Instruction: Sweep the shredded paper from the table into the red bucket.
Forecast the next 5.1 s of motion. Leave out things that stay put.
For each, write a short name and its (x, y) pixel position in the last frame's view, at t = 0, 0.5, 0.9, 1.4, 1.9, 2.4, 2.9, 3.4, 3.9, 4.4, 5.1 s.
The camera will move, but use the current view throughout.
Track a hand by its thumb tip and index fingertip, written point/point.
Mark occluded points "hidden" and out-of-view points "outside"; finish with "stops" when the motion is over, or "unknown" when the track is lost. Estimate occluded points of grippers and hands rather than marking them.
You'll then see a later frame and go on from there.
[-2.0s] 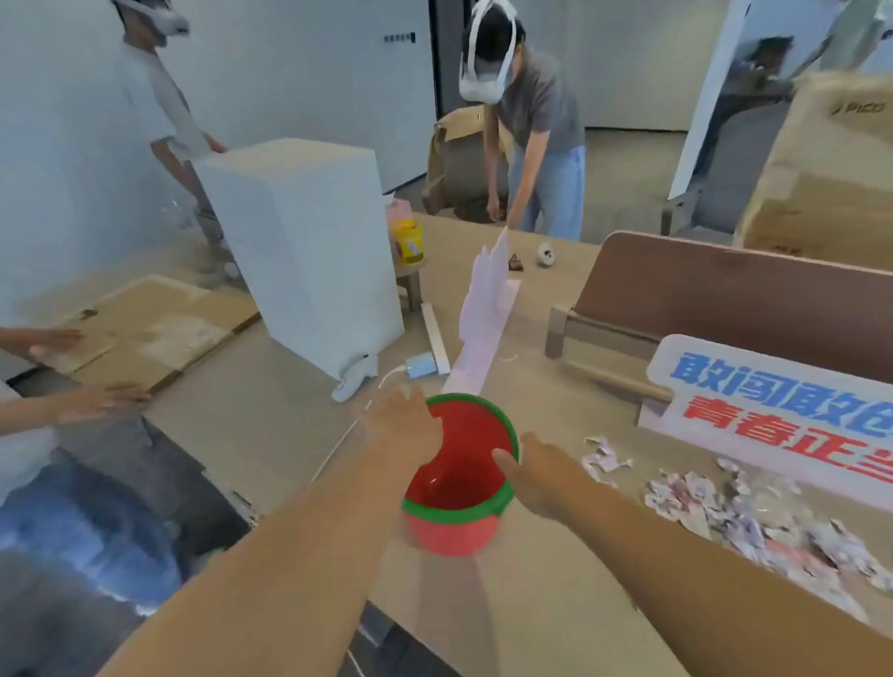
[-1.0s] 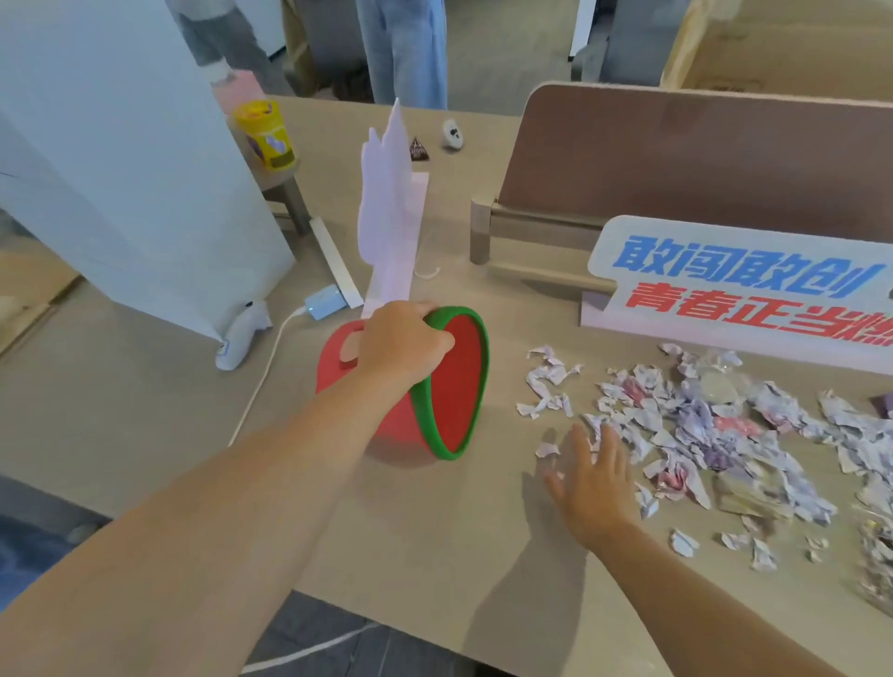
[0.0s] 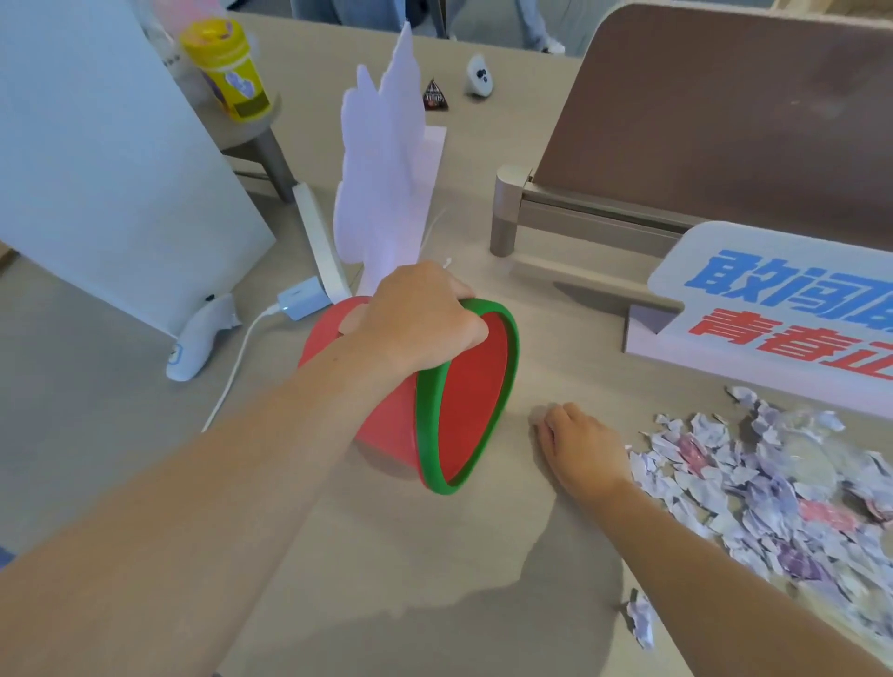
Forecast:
red bucket with green rim: (419, 396) (478, 517) (479, 558) (487, 553) (499, 525) (508, 518) (496, 509) (498, 531) (550, 526) (586, 557) outside
shredded paper scraps: (754, 496) (825, 576) (891, 627) (873, 624) (826, 548) (800, 520) (820, 519) outside outside (864, 517) outside
left hand: (457, 337)/(448, 332) (498, 424)/(513, 412) (516, 478)/(516, 443) (506, 459)/(525, 432) (512, 441)/(519, 415) (514, 422)/(527, 394) (507, 411)/(519, 388) (518, 436)/(545, 411) (586, 443)/(560, 409) (601, 467)/(583, 434) (621, 583)/(627, 509)
right hand: (542, 418)/(551, 438) (455, 432)/(446, 432) (616, 531)/(590, 531) (526, 536)/(500, 513) (584, 520)/(661, 472) (586, 459)/(597, 448) (653, 465)/(646, 466) (490, 486)/(510, 539) (687, 401)/(681, 401) (612, 512)/(608, 448) (696, 533)/(686, 530)

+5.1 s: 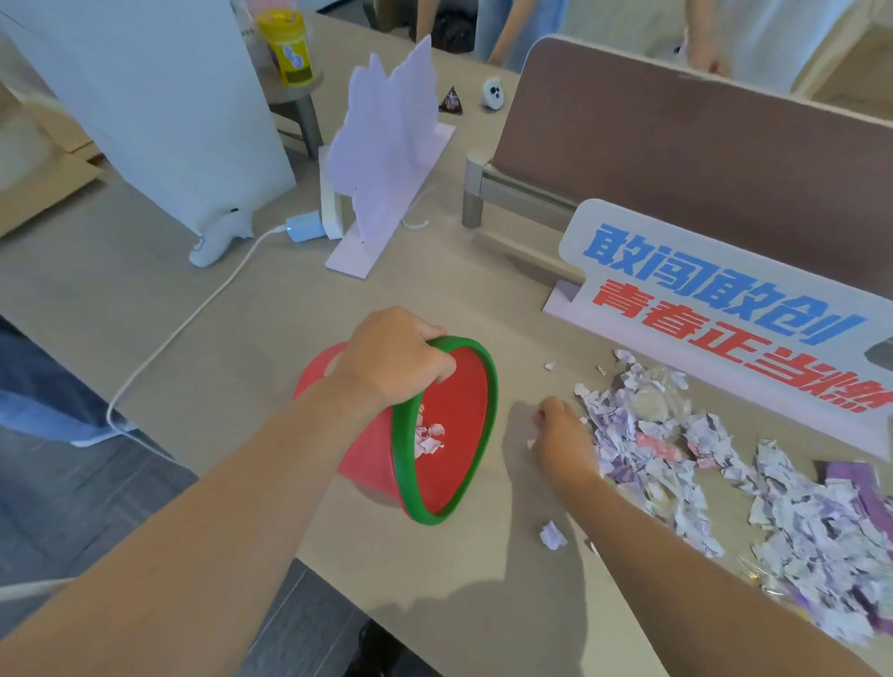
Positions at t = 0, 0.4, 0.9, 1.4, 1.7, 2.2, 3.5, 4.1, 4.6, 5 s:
red bucket with green rim: (409, 430) (409, 429) (415, 400) (446, 389) (486, 388) (490, 391) (461, 388) (461, 399) (460, 415) (434, 409)
shredded paper scraps: (705, 468) (703, 484) (722, 463) (722, 463) (728, 458) (714, 489) (736, 498) (743, 531) (749, 538) (734, 520)
left hand: (439, 379)/(464, 351) (441, 372)/(461, 337) (446, 346)/(453, 324) (495, 344)/(493, 338) (535, 340)/(530, 335) (533, 339)/(523, 337) (496, 331)/(490, 322) (507, 357)/(485, 353) (516, 377)/(513, 363) (500, 376)/(496, 364)
right hand: (543, 427)/(536, 422) (402, 402)/(410, 415) (546, 368)/(540, 364) (555, 459)/(569, 422) (626, 368)/(639, 356) (548, 439)/(570, 407) (469, 351)/(457, 361) (492, 419)/(488, 403) (525, 508)/(592, 477) (559, 472)/(566, 465)

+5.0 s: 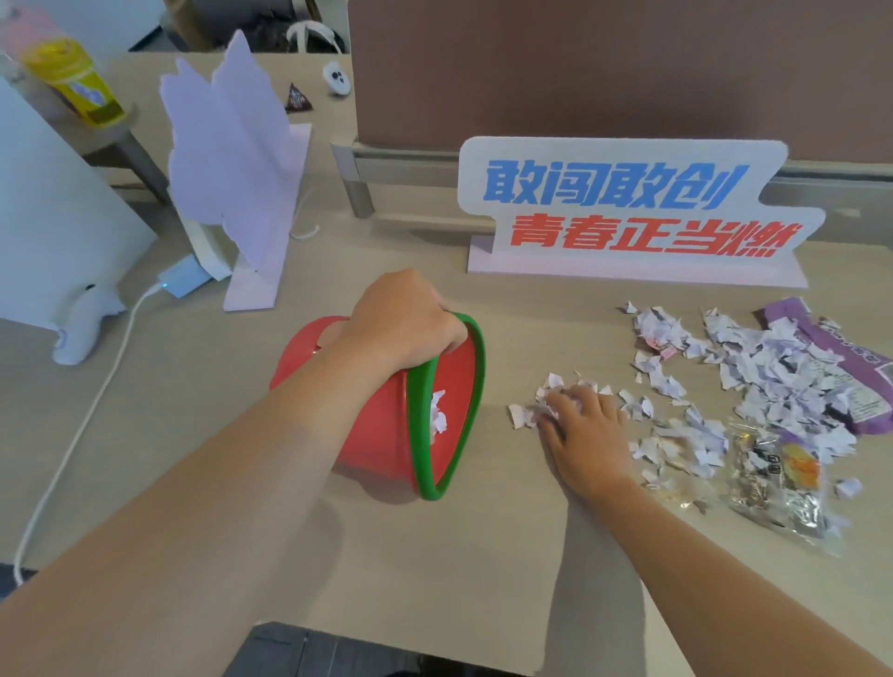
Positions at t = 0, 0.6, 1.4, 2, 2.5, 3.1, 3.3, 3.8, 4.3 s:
red bucket with green rim: (395, 408) (443, 372) (435, 391) (441, 409) (442, 414) (445, 433) (450, 441) (475, 427) (482, 402)
shredded paper scraps: (712, 391) (751, 356) (754, 373) (754, 382) (763, 388) (762, 381) (765, 384) (812, 402) (771, 377)
left hand: (448, 344)/(440, 336) (446, 306)/(445, 303) (436, 322)/(439, 299) (448, 343)/(469, 300) (448, 348)/(465, 300) (470, 372)/(493, 331) (486, 384)/(501, 336) (504, 362)/(512, 317) (495, 334)/(509, 298)
right hand: (543, 418)/(547, 408) (542, 315)/(547, 335) (563, 371)/(565, 364) (527, 412)/(530, 420) (531, 353)/(526, 363) (605, 410)/(619, 401) (581, 435)/(591, 421) (512, 394)/(506, 396) (573, 397)/(575, 394)

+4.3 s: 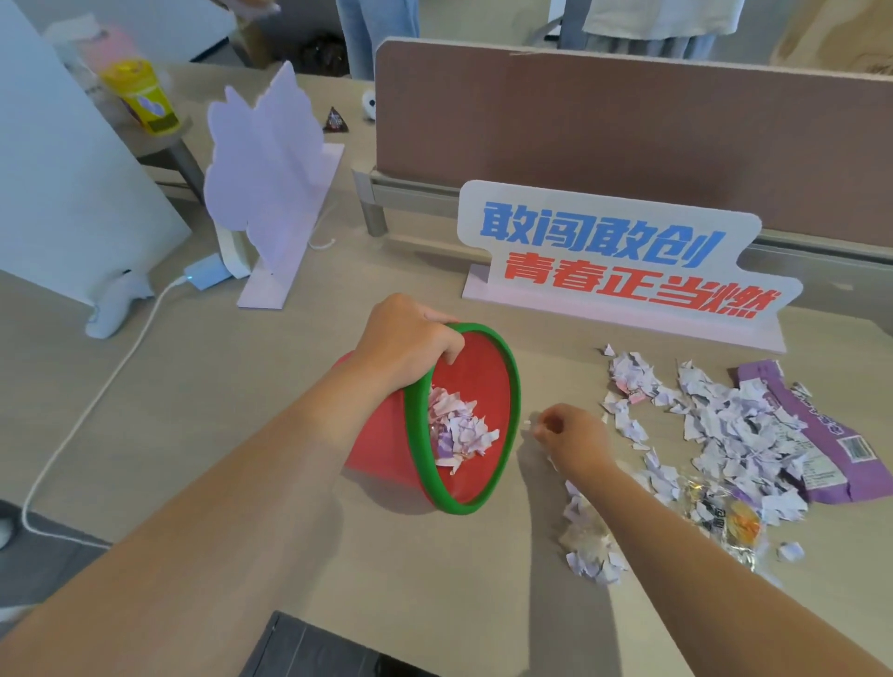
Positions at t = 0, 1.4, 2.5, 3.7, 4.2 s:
red bucket with green rim: (435, 419) (435, 451) (443, 415) (492, 412) (505, 395)
shredded paper scraps: (719, 433) (713, 448) (712, 426) (758, 412) (728, 403)
clear tan plastic wrapper: (589, 530) (589, 530) (599, 417) (554, 415) (622, 335)
left hand: (452, 360)/(475, 329) (483, 401)/(490, 390) (466, 353)/(486, 326) (535, 343)/(529, 338) (529, 325)/(510, 328)
right hand: (535, 427)/(539, 424) (542, 500)/(603, 463) (585, 409)/(587, 411) (514, 398)/(507, 399) (599, 353)/(604, 347)

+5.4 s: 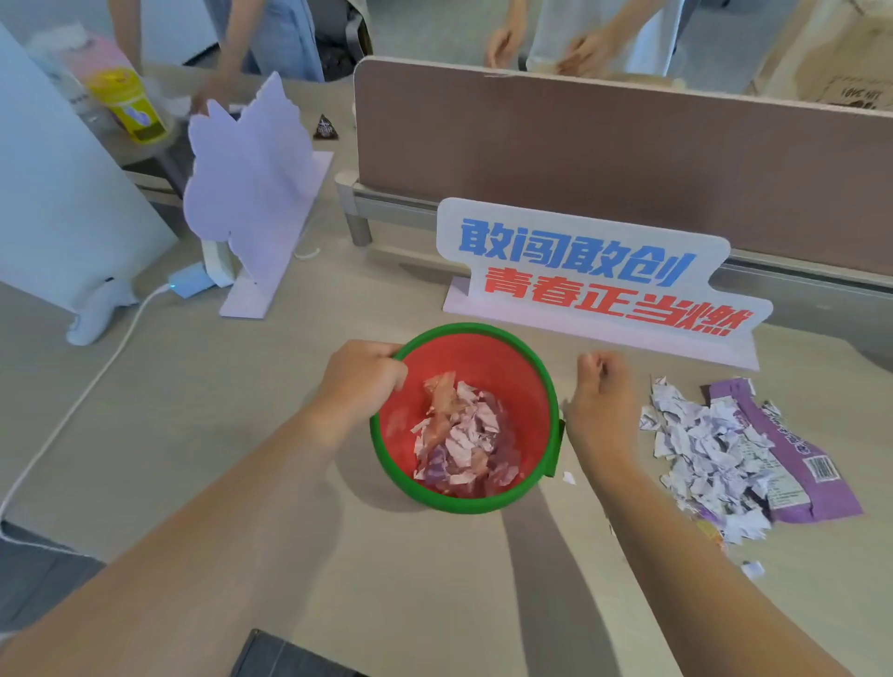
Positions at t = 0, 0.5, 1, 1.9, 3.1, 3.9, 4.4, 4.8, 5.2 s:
red bucket with green rim: (467, 417) (431, 395) (422, 386) (284, 403) (237, 416) (457, 422) (517, 417) (540, 417) (534, 418)
shredded paper scraps: (709, 454) (693, 453) (696, 455) (626, 466) (656, 446) (709, 454) stops
clear tan plastic wrapper: (442, 398) hidden hidden hidden hidden hidden (520, 407) (544, 405) (537, 407)
left hand: (399, 391)/(415, 386) (391, 352)/(412, 338) (386, 349)/(414, 329) (243, 367)/(280, 323) (210, 378)/(246, 352) (459, 367)/(473, 361) (518, 365)/(512, 360) (529, 368)/(516, 368) (514, 375)/(507, 373)
right hand: (586, 352)/(577, 369) (427, 366)/(418, 363) (504, 442)/(509, 455) (341, 337)/(353, 363) (400, 453)/(395, 452) (556, 481)/(556, 477) (599, 526)/(615, 480) (596, 497)/(598, 474) (606, 497)/(605, 500)

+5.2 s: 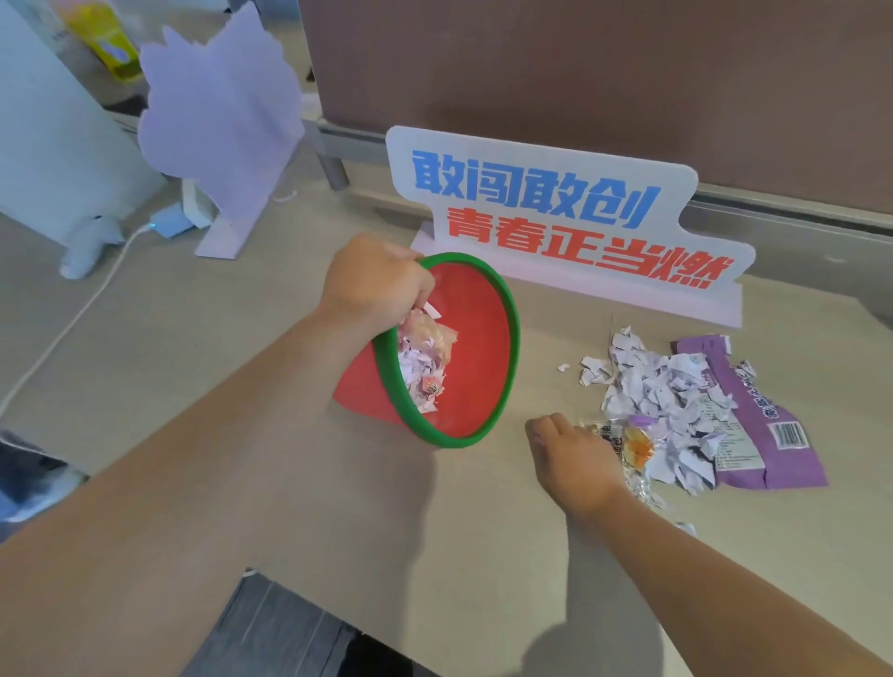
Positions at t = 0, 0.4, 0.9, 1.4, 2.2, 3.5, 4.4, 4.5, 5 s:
red bucket with green rim: (435, 352) (417, 355) (383, 358) (467, 367) (502, 325) (476, 344) (511, 380) (509, 385) (520, 399)
shredded paper scraps: (663, 405) (663, 397) (616, 400) (655, 403) (671, 402) (682, 410) (675, 417) (676, 415) (527, 442)
clear tan plastic wrapper: (430, 338) (412, 337) (440, 344) (470, 351) (496, 315) (482, 327) (520, 360) (519, 366) hidden
left hand: (413, 305)/(411, 304) (397, 301)/(409, 297) (367, 308)/(350, 308) (470, 307)/(457, 311) (491, 270)/(485, 269) (484, 287)/(474, 290) (523, 330)/(539, 324) (523, 333)/(539, 324) (526, 329)/(525, 339)
right hand: (542, 448)/(540, 450) (560, 360)/(547, 366) (413, 299)/(407, 346) (512, 344)/(498, 331) (582, 364)/(588, 364) (543, 309)/(537, 306) (646, 436)/(652, 449) (656, 445)/(652, 444) (508, 350)/(519, 346)

